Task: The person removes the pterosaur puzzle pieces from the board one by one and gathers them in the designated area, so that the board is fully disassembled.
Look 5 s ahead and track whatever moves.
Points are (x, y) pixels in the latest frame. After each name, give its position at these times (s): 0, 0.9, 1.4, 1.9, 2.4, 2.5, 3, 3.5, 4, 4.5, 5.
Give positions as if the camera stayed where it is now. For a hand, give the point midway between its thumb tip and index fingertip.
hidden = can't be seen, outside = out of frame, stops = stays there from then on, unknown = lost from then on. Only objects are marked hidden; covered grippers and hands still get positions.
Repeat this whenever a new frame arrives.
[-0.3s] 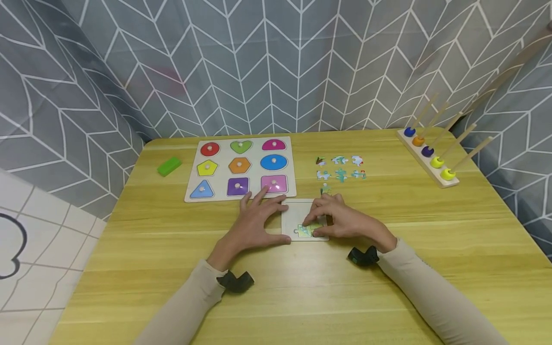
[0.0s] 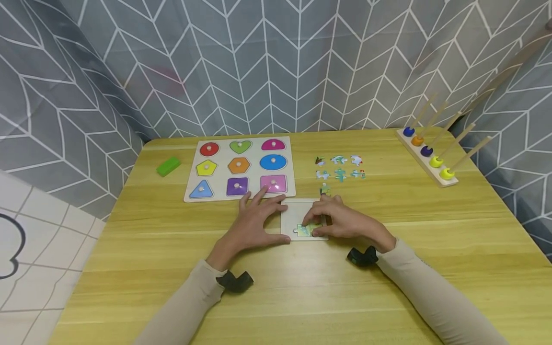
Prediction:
green and blue jigsaw piece: (304, 231) (303, 231) (301, 231) (321, 204) (341, 192) stops
right hand: (306, 232) (306, 232) (304, 230) (324, 201) (342, 189) (343, 188) (344, 190) (344, 191) (341, 191) (317, 222) (312, 235)

